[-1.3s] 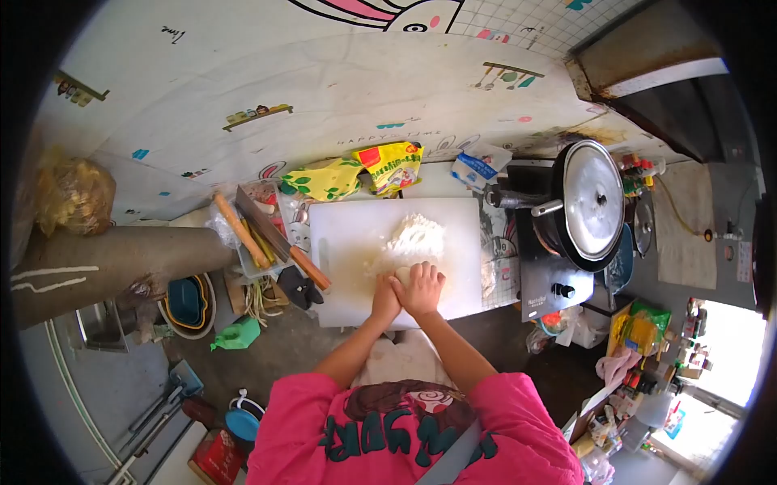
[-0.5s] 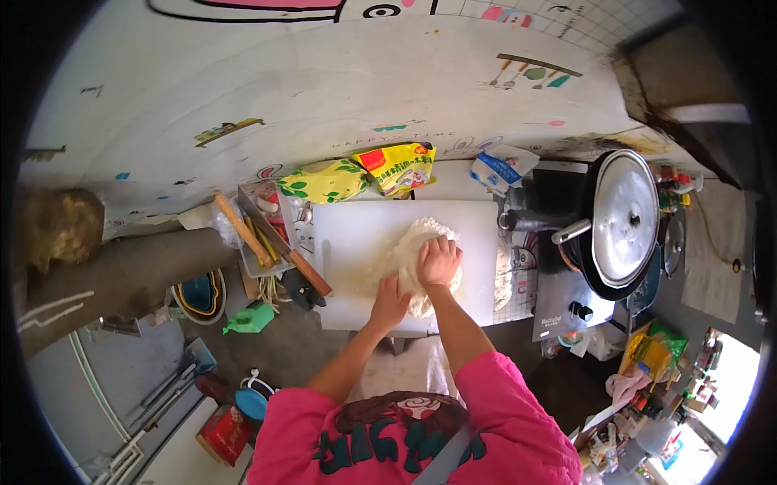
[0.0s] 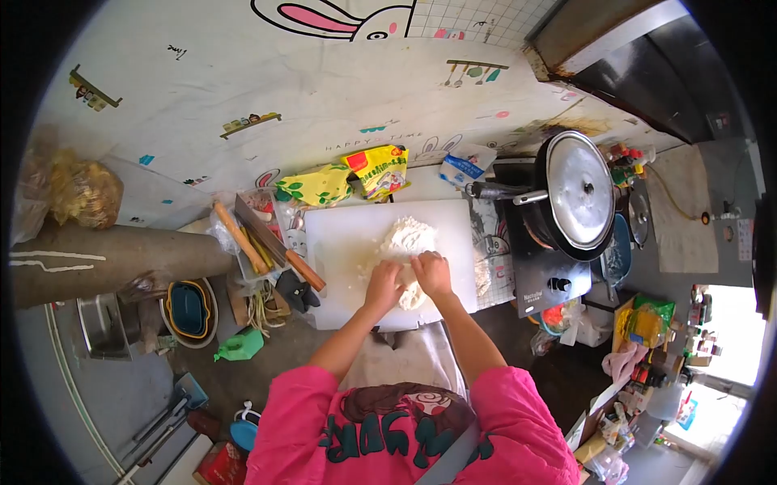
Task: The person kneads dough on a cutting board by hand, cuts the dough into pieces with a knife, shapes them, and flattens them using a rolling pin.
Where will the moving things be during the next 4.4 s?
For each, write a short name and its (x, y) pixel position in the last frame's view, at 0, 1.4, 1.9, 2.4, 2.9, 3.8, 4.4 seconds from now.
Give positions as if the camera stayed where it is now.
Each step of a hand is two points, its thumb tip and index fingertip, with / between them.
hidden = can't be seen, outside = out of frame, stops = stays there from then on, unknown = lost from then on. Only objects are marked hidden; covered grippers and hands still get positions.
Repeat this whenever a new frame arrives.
left hand: (405, 284)/(402, 267) (400, 296)/(388, 265) (402, 307)/(401, 278) (394, 337)/(401, 311) (404, 312)/(400, 285) (398, 296)/(382, 273) (396, 296)/(381, 277)
right hand: (414, 258)/(419, 266) (388, 252)/(392, 251) (407, 274)/(410, 274) (387, 293)/(393, 285) (383, 264)/(389, 258) (418, 278)/(434, 265) (421, 275)/(431, 255)

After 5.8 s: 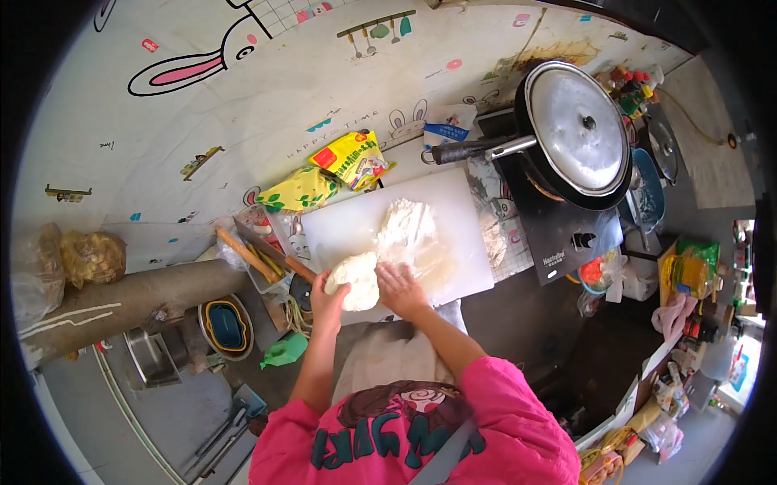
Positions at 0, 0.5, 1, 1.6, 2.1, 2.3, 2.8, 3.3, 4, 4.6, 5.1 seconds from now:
lump of pale dough: (356, 281) (419, 267) (404, 267) (411, 253) (410, 267) (405, 274) (399, 250) (411, 255) (409, 278) (406, 259) (407, 280)
left hand: (348, 284)/(334, 270) (406, 279)/(397, 261) (401, 276)/(394, 265) (406, 279)/(397, 258) (402, 288)/(395, 265) (399, 290)/(394, 267) (399, 288)/(391, 263) (407, 298)/(396, 270) (399, 307)/(398, 284) (404, 304)/(384, 279) (409, 291)/(402, 287)
right hand: (384, 300)/(380, 275) (449, 235)/(441, 238) (393, 265)/(404, 258) (418, 223)/(422, 222) (421, 242)/(426, 245) (399, 259)/(413, 262) (396, 233)/(400, 226) (410, 234)/(417, 222) (389, 274)/(396, 265) (404, 236)/(410, 234) (394, 273)/(404, 270)

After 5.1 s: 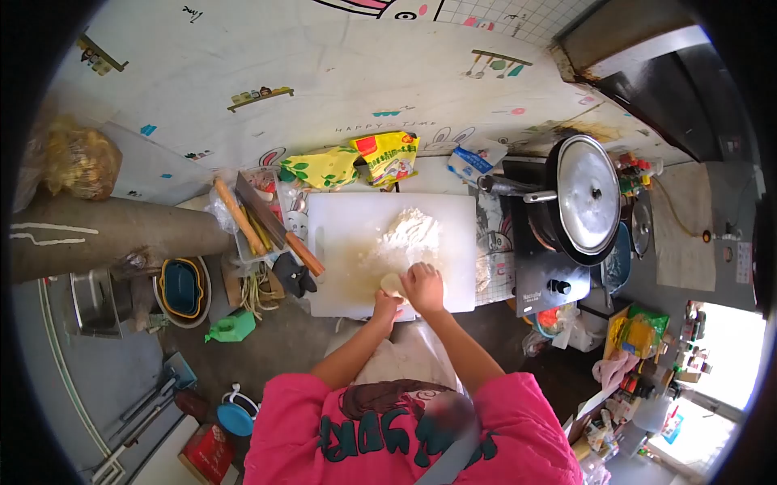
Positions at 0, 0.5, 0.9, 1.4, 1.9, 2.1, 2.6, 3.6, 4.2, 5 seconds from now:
lump of pale dough: (404, 285) (411, 278) (412, 272) (416, 281) (419, 279) (416, 277) (417, 262) (412, 289) (415, 266) (418, 288)
left hand: (399, 296)/(391, 291) (399, 299)/(391, 290) (406, 309)/(382, 292) (414, 300)/(401, 280) (413, 293)/(410, 261) (411, 288)/(410, 267) (409, 293)/(395, 262) (402, 304)/(392, 282) (406, 313)/(390, 283) (409, 298)/(400, 275)
right hand: (401, 276)/(410, 275) (389, 270)/(394, 261) (392, 255)/(398, 250) (391, 283)/(405, 269) (437, 254)/(431, 263) (416, 268)/(428, 268) (423, 241)/(430, 235) (400, 281)/(412, 269) (412, 242)/(422, 241) (414, 277)/(417, 266)

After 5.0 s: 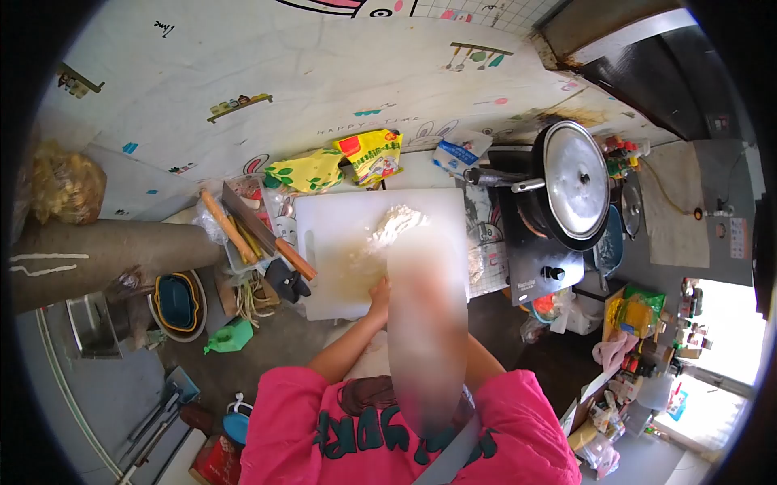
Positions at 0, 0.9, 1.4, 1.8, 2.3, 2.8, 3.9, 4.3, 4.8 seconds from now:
lump of pale dough: (412, 285) (404, 262) (405, 266) (410, 273) (407, 269) (409, 261) (403, 276) (408, 263) (405, 260)
left hand: (404, 296)/(392, 273) (404, 305)/(379, 278) (399, 298)/(393, 296) (406, 291)/(392, 270) (404, 285)/(397, 261) (408, 282)/(391, 248) (383, 296)/(380, 263) (392, 288)/(383, 254) (398, 292)/(374, 265)
right hand: (406, 274)/(409, 263) (388, 258)/(397, 247) (393, 266)/(399, 253) (413, 267)/(419, 254) (398, 260)/(408, 254) (411, 241)/(419, 231) (394, 270)/(406, 260) (401, 246)/(414, 242) (414, 238)/(426, 231)

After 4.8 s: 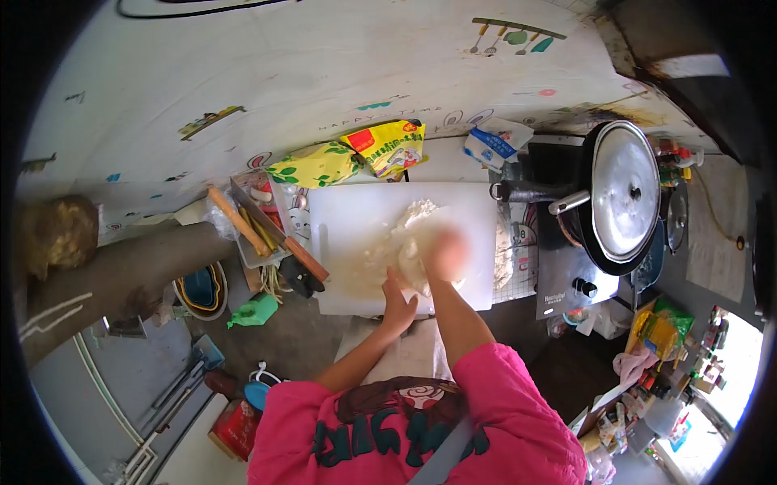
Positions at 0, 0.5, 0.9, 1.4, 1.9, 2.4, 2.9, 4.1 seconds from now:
lump of pale dough: (426, 261) (438, 270) (426, 280) (435, 257) (434, 254) (438, 269) (427, 279) (424, 268)
left hand: (415, 296)/(391, 266) (427, 291)/(412, 264) (415, 296)/(416, 274) (425, 299)/(412, 279) (439, 284)/(432, 273) (437, 292)/(424, 275) (423, 287)/(414, 260) (420, 303)/(418, 274)
right hand: (439, 235)/(452, 228) (437, 249)/(447, 242) (409, 274)/(413, 265) (429, 237)/(435, 225) (436, 233)/(435, 227) (469, 250)/(456, 243) (465, 247)/(446, 260) (429, 235)/(441, 232)

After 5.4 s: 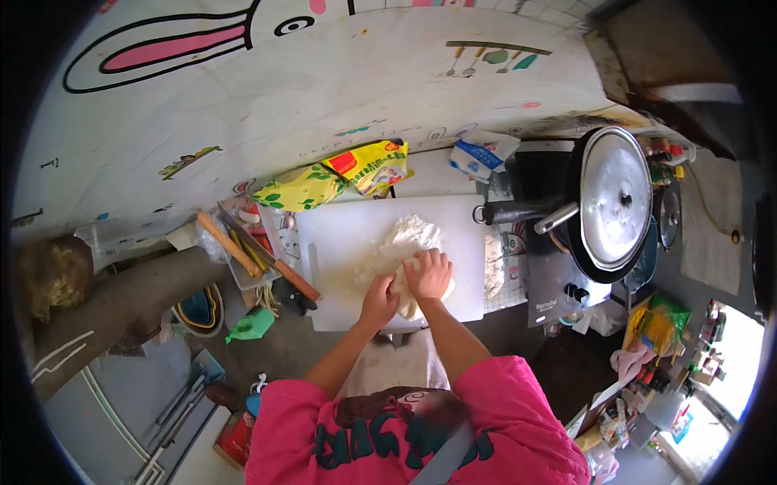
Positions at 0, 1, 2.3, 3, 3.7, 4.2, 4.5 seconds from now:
lump of pale dough: (420, 284) (416, 301) (417, 285) (424, 278) (429, 273) (433, 284) (420, 289)
left hand: (397, 293)/(394, 273) (414, 309)/(401, 295) (419, 305)/(408, 289) (418, 290)/(418, 267) (417, 300)/(398, 270) (419, 306)/(399, 275) (413, 311)/(399, 278)
right hand: (408, 262)/(417, 256) (402, 302)/(420, 305) (412, 268)/(421, 269) (425, 266)/(438, 258) (429, 243)/(441, 233) (435, 266)/(445, 257) (407, 286)/(417, 276)

